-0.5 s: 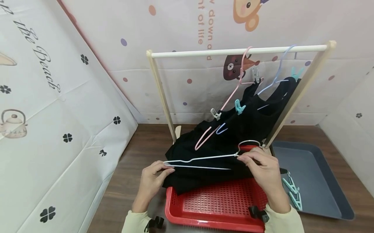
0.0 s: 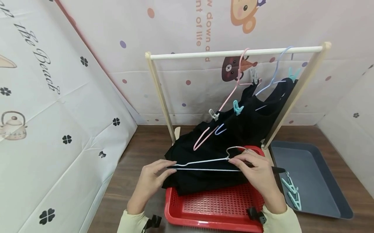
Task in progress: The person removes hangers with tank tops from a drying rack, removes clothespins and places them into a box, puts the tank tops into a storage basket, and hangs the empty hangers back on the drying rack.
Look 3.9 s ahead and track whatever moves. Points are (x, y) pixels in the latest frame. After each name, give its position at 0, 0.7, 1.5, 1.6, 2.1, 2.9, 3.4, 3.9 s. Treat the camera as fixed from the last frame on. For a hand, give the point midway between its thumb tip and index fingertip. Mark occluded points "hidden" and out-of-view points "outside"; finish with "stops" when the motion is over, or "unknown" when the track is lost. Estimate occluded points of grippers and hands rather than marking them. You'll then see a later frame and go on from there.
white wire hanger: (221, 164) (219, 166) (211, 166) (206, 165) (190, 162) (165, 156) (160, 148) (167, 146)
left hand: (177, 169) (181, 174) (171, 174) (166, 174) (148, 176) (125, 182) (128, 180) (139, 178)
right hand: (234, 164) (266, 166) (278, 170) (281, 169) (280, 171) (261, 168) (220, 159) (204, 146)

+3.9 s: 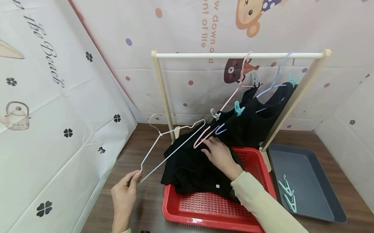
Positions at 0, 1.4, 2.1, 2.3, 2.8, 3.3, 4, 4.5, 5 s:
black tank top: (200, 171) (197, 172) (197, 173) (197, 174) (196, 175) (197, 177) (196, 177) (200, 183) (200, 183)
left hand: (139, 174) (147, 173) (148, 173) (147, 173) (147, 173) (148, 173) (147, 173) (147, 172) (143, 173)
right hand: (203, 146) (206, 176) (204, 148) (199, 151) (203, 174) (193, 156) (197, 154) (206, 174) (213, 172)

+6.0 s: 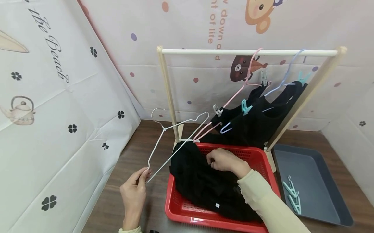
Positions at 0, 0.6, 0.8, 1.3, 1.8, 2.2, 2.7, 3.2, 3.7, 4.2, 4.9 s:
white wire hanger: (172, 138) (169, 138) (171, 139) (172, 139) (175, 140) (169, 138) (175, 139) (176, 139) (172, 133) (165, 120) (162, 120)
black tank top: (206, 183) (207, 184) (207, 184) (207, 185) (209, 188) (210, 188) (213, 187) (214, 188) (221, 187) stops
left hand: (148, 170) (146, 170) (147, 171) (148, 171) (149, 170) (146, 170) (149, 169) (149, 172) (144, 165) (137, 156) (134, 158)
right hand: (213, 167) (220, 175) (218, 171) (196, 158) (207, 172) (210, 172) (215, 165) (203, 171) (213, 169) (254, 155) (276, 174)

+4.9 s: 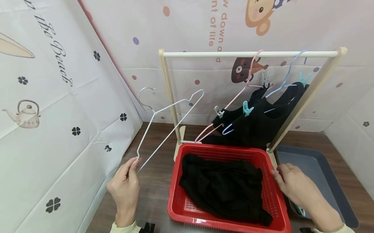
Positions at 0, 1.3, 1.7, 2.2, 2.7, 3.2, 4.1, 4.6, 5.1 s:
white wire hanger: (164, 122) (170, 99) (175, 95) (175, 90) (177, 97) stops
pink plastic hanger: (240, 98) (240, 98) (240, 98) (240, 98) (240, 98) (240, 98) (236, 95) (223, 86) (193, 96)
black tank top: (237, 122) (237, 122) (237, 122) (237, 122) (237, 122) (237, 122) (231, 121) (222, 117) (208, 121)
gray clothespin: (266, 79) (266, 79) (266, 79) (266, 79) (266, 79) (266, 79) (268, 81) (260, 66) (235, 66)
gray clothespin: (219, 112) (219, 112) (219, 112) (219, 112) (219, 112) (219, 112) (206, 104) (186, 99) (157, 116)
left hand: (136, 160) (134, 134) (136, 125) (140, 114) (139, 116) (196, 124) (200, 118) (181, 114) (155, 129)

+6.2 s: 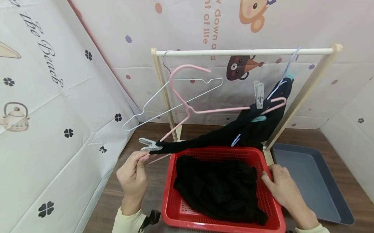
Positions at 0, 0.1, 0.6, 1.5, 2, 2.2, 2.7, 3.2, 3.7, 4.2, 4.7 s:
pink plastic hanger: (199, 125) (200, 132) (216, 149) (199, 146) (167, 142) (173, 155) (209, 151) (223, 155) (218, 158) (223, 161) (225, 158)
black tank top: (215, 137) (214, 139) (221, 155) (214, 146) (201, 146) (204, 157) (212, 163) (219, 165) (217, 165) (221, 166) (222, 165)
gray clothespin: (259, 95) (261, 105) (275, 134) (263, 123) (227, 116) (238, 140) (262, 142) (264, 154) (261, 159) (265, 158) (265, 156)
gray clothespin: (150, 146) (150, 150) (167, 160) (147, 161) (122, 160) (128, 164) (164, 157) (185, 153) (176, 151) (186, 158) (188, 153)
left hand: (147, 156) (147, 160) (162, 170) (144, 171) (123, 169) (128, 174) (159, 168) (177, 164) (170, 157) (179, 158) (182, 159)

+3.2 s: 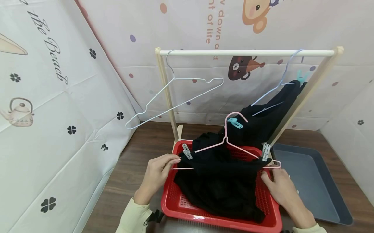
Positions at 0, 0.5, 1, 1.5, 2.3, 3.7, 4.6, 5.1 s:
gray clothespin: (266, 152) (263, 157) (267, 156) (267, 155) (269, 154) (274, 159) (308, 180) (308, 190)
gray clothespin: (187, 151) (178, 149) (188, 156) (189, 151) (192, 149) stops
left hand: (179, 162) (172, 155) (181, 157) (183, 158) (186, 155) stops
right hand: (268, 176) (266, 175) (267, 175) (267, 175) (268, 174) (280, 159) (313, 184) unknown

